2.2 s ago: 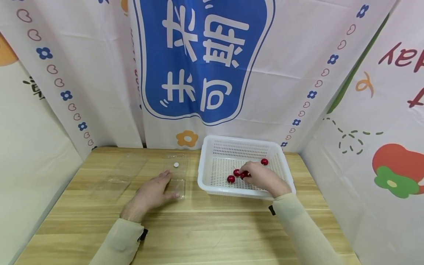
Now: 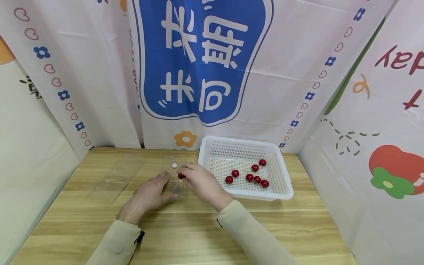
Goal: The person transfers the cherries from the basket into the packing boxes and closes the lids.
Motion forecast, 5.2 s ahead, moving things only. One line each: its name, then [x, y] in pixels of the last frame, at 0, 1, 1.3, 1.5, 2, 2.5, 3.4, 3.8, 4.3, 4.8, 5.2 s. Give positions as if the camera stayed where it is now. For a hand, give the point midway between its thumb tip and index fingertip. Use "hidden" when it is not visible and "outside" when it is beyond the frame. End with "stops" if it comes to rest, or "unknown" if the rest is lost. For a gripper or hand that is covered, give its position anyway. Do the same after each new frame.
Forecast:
red cherry: [182, 176] [175, 187] [175, 187] [175, 187] [180, 185] stops
red cherry: [249, 177] [249, 177] [249, 177] [251, 175] [250, 170] [250, 169] [250, 169] [250, 169] [250, 169] hidden hidden
right hand: [173, 175] [177, 173] [189, 170] [191, 170] [194, 171] [195, 172] [195, 172] [195, 172] [207, 161] [223, 164] [225, 172]

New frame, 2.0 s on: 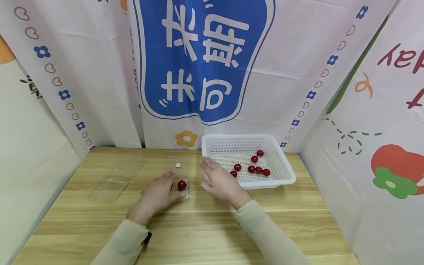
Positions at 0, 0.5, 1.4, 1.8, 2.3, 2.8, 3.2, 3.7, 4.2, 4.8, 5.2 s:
red cherry: [182, 185] [179, 185] [180, 184] [181, 182] [179, 184] [178, 185] [180, 185] [187, 181] [187, 182] [188, 180] [188, 178]
right hand: [195, 171] [196, 171] [196, 171] [196, 171] [208, 160] [224, 163] [226, 171] [226, 174] stops

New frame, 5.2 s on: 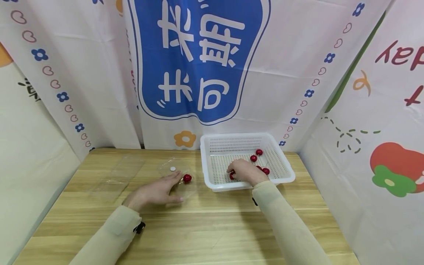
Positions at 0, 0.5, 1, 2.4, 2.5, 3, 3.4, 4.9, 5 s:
red cherry: [233, 175] [233, 175] [232, 175] [219, 158] [218, 157] [205, 157] [198, 163] [191, 184] [191, 183]
right hand: [224, 175] [224, 175] [224, 176] [211, 158] [210, 157] [198, 157] [190, 163] [188, 170] [191, 166]

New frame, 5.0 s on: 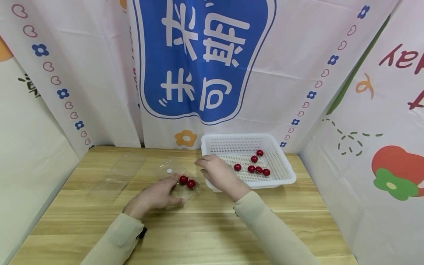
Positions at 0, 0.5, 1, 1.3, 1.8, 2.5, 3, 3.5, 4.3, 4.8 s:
red cherry: [237, 167] [237, 167] [237, 167] [237, 167] [237, 167] [237, 169] [232, 167] [227, 164] [215, 166] [206, 168]
right hand: [192, 166] [209, 161] [220, 162] [225, 164] [228, 167] [231, 172] [225, 169] [218, 166] [207, 168] [198, 169]

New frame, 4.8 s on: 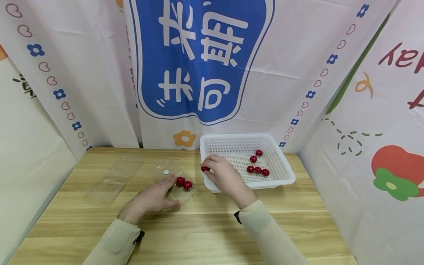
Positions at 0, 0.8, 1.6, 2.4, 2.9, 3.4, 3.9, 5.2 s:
red cherry: [205, 169] [187, 185] [181, 193] stops
right hand: [196, 170] [181, 184] [176, 193] [184, 179] [203, 166] [217, 164] [226, 164] [241, 168]

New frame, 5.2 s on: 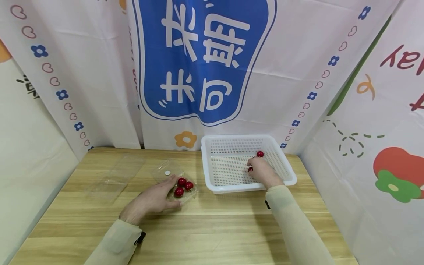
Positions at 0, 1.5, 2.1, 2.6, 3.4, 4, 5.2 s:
clear hinged packing box with white sticker: [176, 183] hidden [176, 182] [175, 183] [175, 183] [174, 183] [170, 189]
red cherry: [182, 183] [182, 183] [182, 183] [182, 183] [182, 183] [182, 183] [173, 190]
red cherry: [189, 185] [189, 185] [189, 185] [189, 185] [189, 185] hidden [179, 197]
red cherry: [179, 192] [179, 192] [179, 192] [179, 192] [179, 192] [179, 192] [168, 198]
red cherry: [250, 169] [235, 168] [223, 167] [211, 167] [192, 183] hidden [166, 207]
right hand: [242, 169] [227, 170] [214, 168] [202, 168] [184, 183] [175, 194] [176, 201]

